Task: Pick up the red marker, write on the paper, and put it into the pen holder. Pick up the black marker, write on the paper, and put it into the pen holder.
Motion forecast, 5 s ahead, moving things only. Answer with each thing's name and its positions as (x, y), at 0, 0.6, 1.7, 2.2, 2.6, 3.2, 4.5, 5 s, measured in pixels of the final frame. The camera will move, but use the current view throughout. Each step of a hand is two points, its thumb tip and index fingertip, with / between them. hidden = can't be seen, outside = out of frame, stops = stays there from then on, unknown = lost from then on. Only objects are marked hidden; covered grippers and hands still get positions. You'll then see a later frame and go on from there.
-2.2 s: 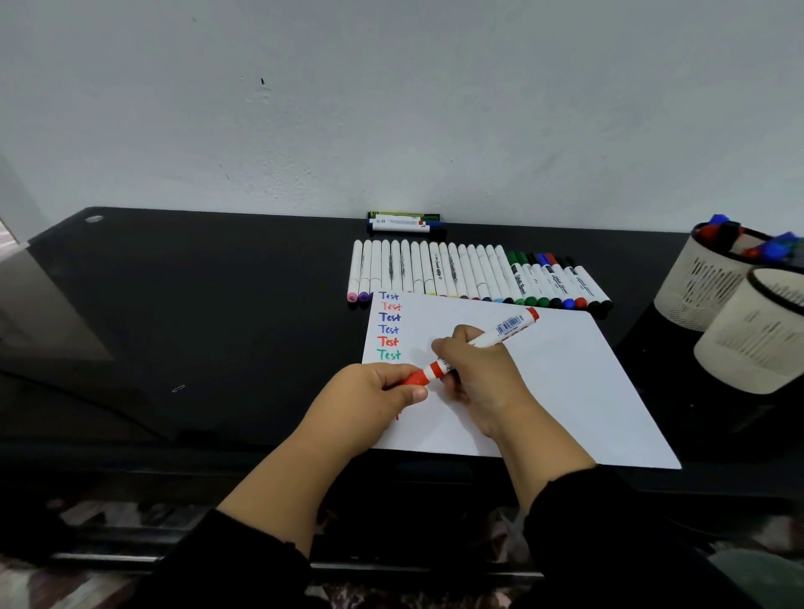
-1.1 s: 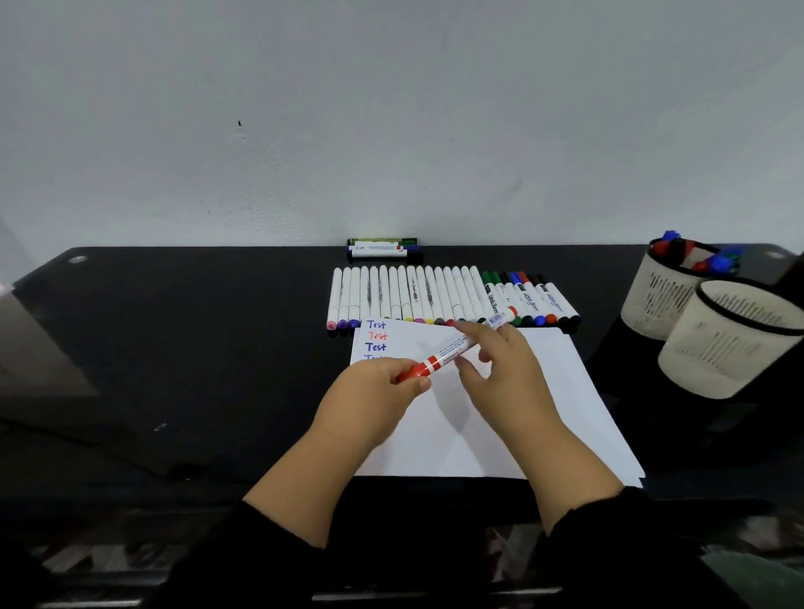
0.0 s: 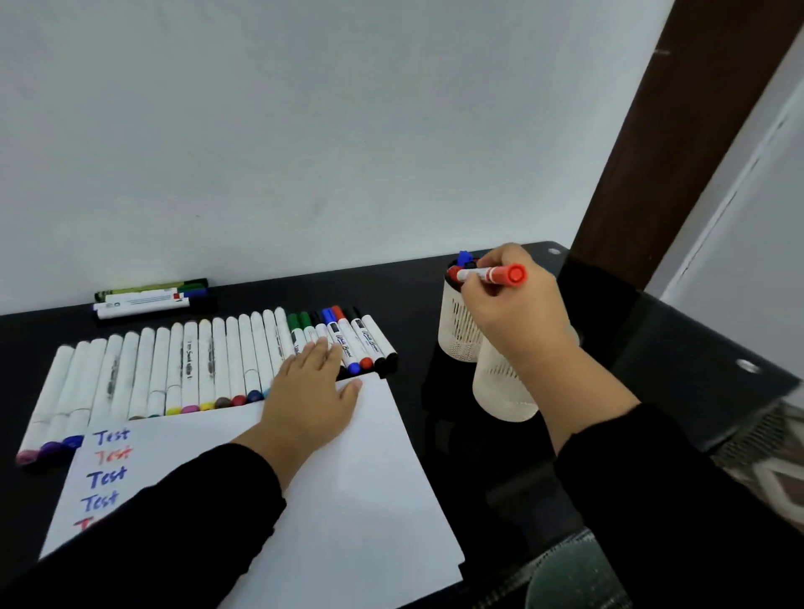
red-capped white marker: (486, 274) (477, 249) (473, 269) stops
black whiteboard marker: (149, 308) (149, 308) (149, 308) (149, 308) (149, 308) (149, 308) (147, 297) (76, 365)
black marker cap: (199, 301) (199, 301) (199, 301) (199, 301) (199, 301) hidden (192, 324) (82, 444)
left hand: (356, 371)/(336, 332) (355, 368)/(337, 330) (350, 365)/(333, 328) (350, 359)/(328, 325) (266, 358)/(250, 323) (128, 377)/(114, 333) (114, 370)/(107, 333) (99, 459)/(104, 461)
right hand: (471, 268)/(480, 270) (465, 265)/(469, 256) (461, 268)/(473, 258) (459, 265)/(471, 255) (358, 257)/(379, 269) (165, 295)/(179, 294) (150, 301)/(155, 298) (89, 394)/(79, 399)

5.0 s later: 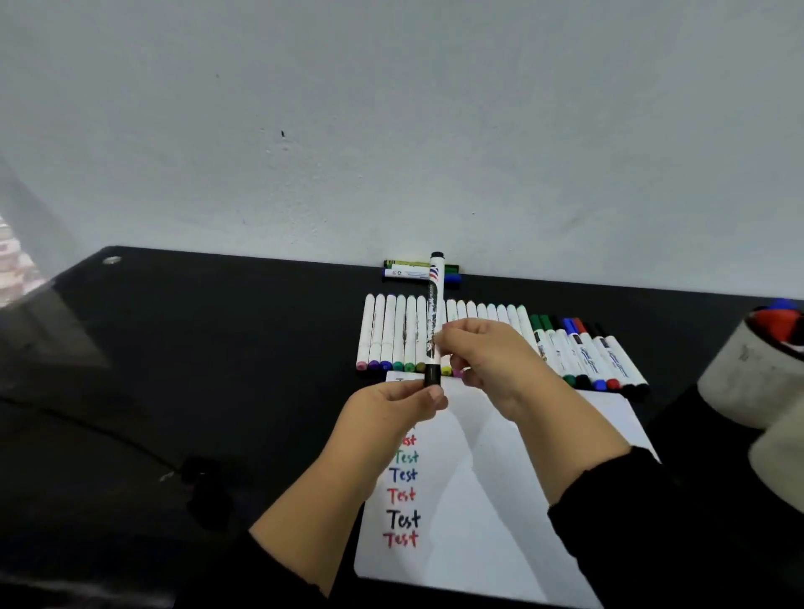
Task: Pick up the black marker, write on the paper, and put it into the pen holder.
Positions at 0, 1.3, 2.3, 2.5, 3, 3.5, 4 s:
black whiteboard marker: (435, 319) (456, 412) (446, 410) (486, 411) (492, 488) (472, 513) (469, 516)
black marker cap: (432, 375) (419, 460) (398, 459) (381, 470) (366, 452) (368, 453) (374, 453)
left hand: (445, 391)/(449, 394) (424, 481)/(432, 492) (398, 479)/(406, 484) (387, 488)/(387, 465) (370, 472)/(360, 441) (370, 475)/(362, 444) (378, 475)/(372, 445)
right hand: (435, 342)/(432, 343) (433, 405)/(444, 431) (423, 410)/(427, 432) (474, 393)/(478, 413) (436, 477)/(463, 498) (422, 494)/(453, 530) (416, 497)/(450, 530)

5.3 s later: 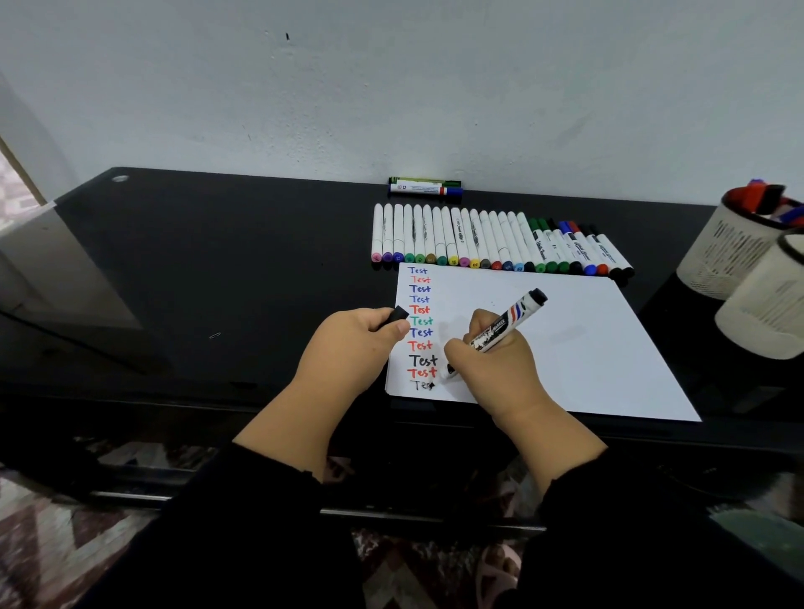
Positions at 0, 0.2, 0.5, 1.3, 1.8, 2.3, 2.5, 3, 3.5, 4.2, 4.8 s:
black whiteboard marker: (490, 335) (495, 333) (491, 333) (527, 305) (537, 299) (512, 299) (516, 295) (515, 286) (514, 277) (779, 179) outside
black marker cap: (394, 315) (393, 316) (396, 318) (436, 337) (446, 334) (447, 324) (458, 325) (454, 310) (472, 292) (799, 190) outside
left hand: (405, 313)/(398, 299) (401, 314)/(394, 299) (405, 316)/(399, 302) (447, 341)/(443, 313) (457, 341)/(452, 314) (459, 333)/(454, 305) (467, 332)/(465, 311) (452, 311)/(459, 299) (476, 292)/(477, 278) (618, 227)/(600, 208) (603, 261)/(584, 230)
right hand: (451, 338)/(477, 347) (456, 337)/(480, 342) (454, 341)/(480, 347) (475, 298)/(515, 314) (481, 290)/(521, 307) (480, 275)/(487, 302) (482, 279)/(518, 297) (479, 290)/(511, 293) (529, 276)/(523, 242) (749, 194)/(757, 178) outside

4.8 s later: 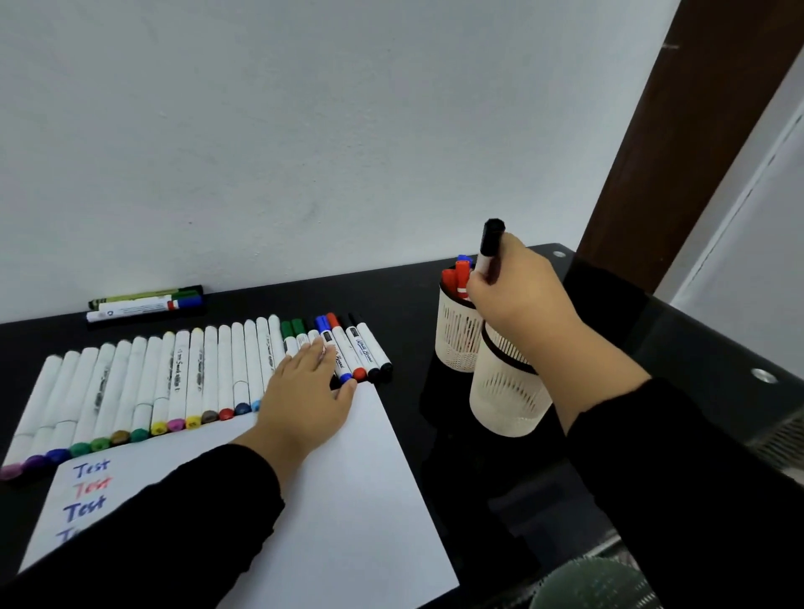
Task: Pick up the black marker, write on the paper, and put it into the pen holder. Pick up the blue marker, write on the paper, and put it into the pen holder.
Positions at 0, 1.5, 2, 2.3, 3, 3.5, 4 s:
black whiteboard marker: (486, 260) hidden (466, 286) stops
black marker cap: (492, 235) hidden (466, 281) stops
blue whiteboard 500 marker: (143, 309) (143, 309) (143, 309) (143, 309) (136, 310) (141, 298) (188, 398)
blue marker cap: (190, 301) (190, 301) (190, 301) (190, 301) hidden hidden (200, 453)
left hand: (353, 368)/(331, 331) (340, 360)/(317, 321) (159, 374)/(140, 340) (110, 384)/(93, 340) (104, 394)/(93, 350) (100, 390)/(90, 342) (116, 467)/(113, 415)
right hand: (476, 257)/(482, 257) (425, 264)/(443, 276) (226, 290)/(249, 297) (161, 300)/(176, 293) (156, 301)/(151, 295) (150, 310)/(158, 301) (184, 403)/(179, 413)

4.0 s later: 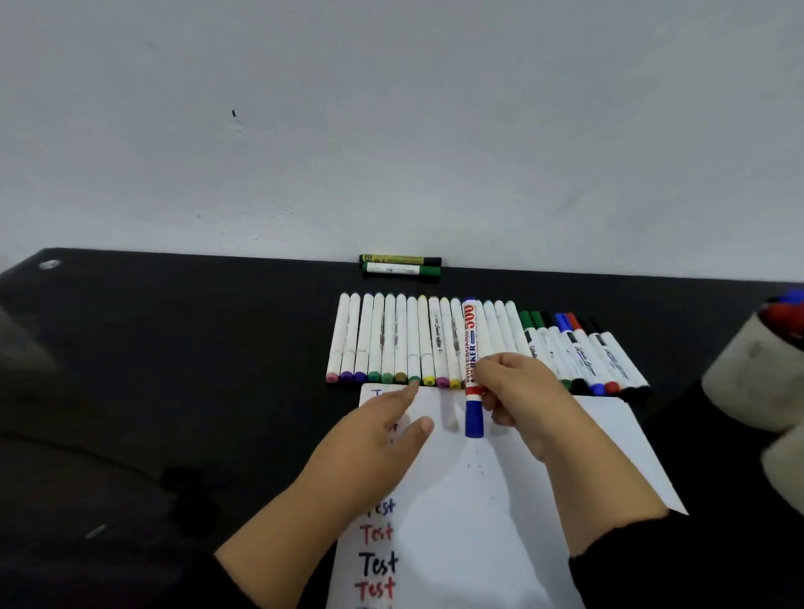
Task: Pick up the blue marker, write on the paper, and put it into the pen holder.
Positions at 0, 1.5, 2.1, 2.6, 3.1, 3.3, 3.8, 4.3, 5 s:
blue whiteboard 500 marker: (472, 367) (475, 385) (470, 394) (471, 392) (473, 396) (471, 393) (464, 398) (512, 388) (485, 359)
blue marker cap: (474, 419) (427, 433) (430, 444) (429, 437) (434, 445) (432, 438) (420, 440) (410, 471) (389, 413)
left hand: (434, 411)/(421, 364) (440, 432)/(424, 400) (433, 441)/(440, 434) (432, 437)/(442, 448) (431, 446)/(450, 465) (431, 435)/(425, 416) (423, 439)/(407, 413) (397, 463)/(412, 505) (389, 413)/(392, 398)
right hand: (471, 371)/(465, 378) (446, 361)/(447, 387) (445, 382)/(449, 405) (452, 382)/(454, 403) (450, 383)/(456, 401) (451, 383)/(450, 401) (443, 384)/(444, 402) (480, 379)/(475, 394) (436, 345)/(450, 365)

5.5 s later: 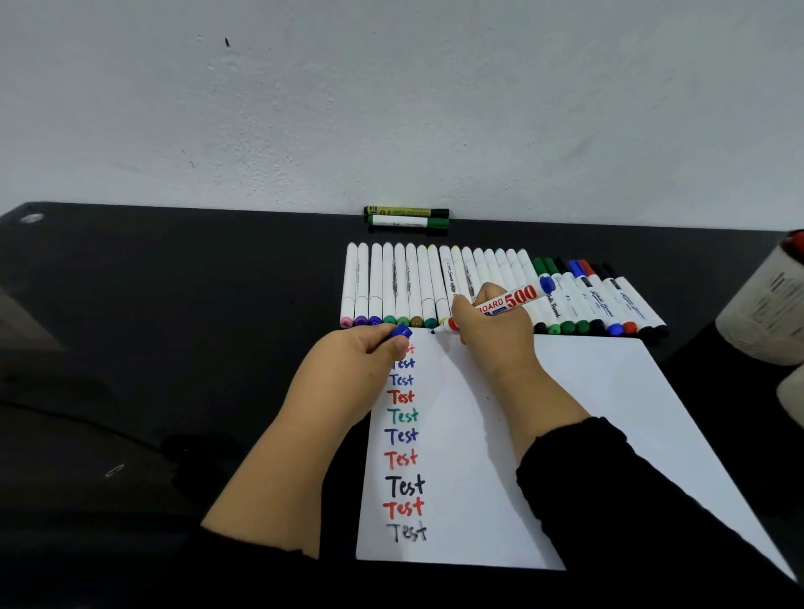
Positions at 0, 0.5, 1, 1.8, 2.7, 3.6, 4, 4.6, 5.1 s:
blue whiteboard 500 marker: (494, 306) (494, 308) (496, 308) (505, 308) (550, 298) (530, 319) (510, 299) (671, 270) outside
blue marker cap: (400, 333) (398, 334) (404, 336) (410, 339) (451, 350) (451, 345) (447, 333) (626, 272) outside
left hand: (403, 329)/(396, 318) (401, 330)/(393, 317) (408, 333)/(400, 318) (412, 335)/(405, 319) (456, 352)/(453, 330) (454, 344)/(451, 321) (452, 332)/(445, 310) (626, 236)/(619, 229) (651, 313)/(619, 274)
right hand: (460, 302)/(476, 319) (462, 305)/(480, 319) (462, 311)/(480, 319) (475, 311)/(494, 319) (492, 298)/(506, 308) (490, 310)/(495, 316) (522, 265)/(514, 297) (676, 288)/(676, 262) outside

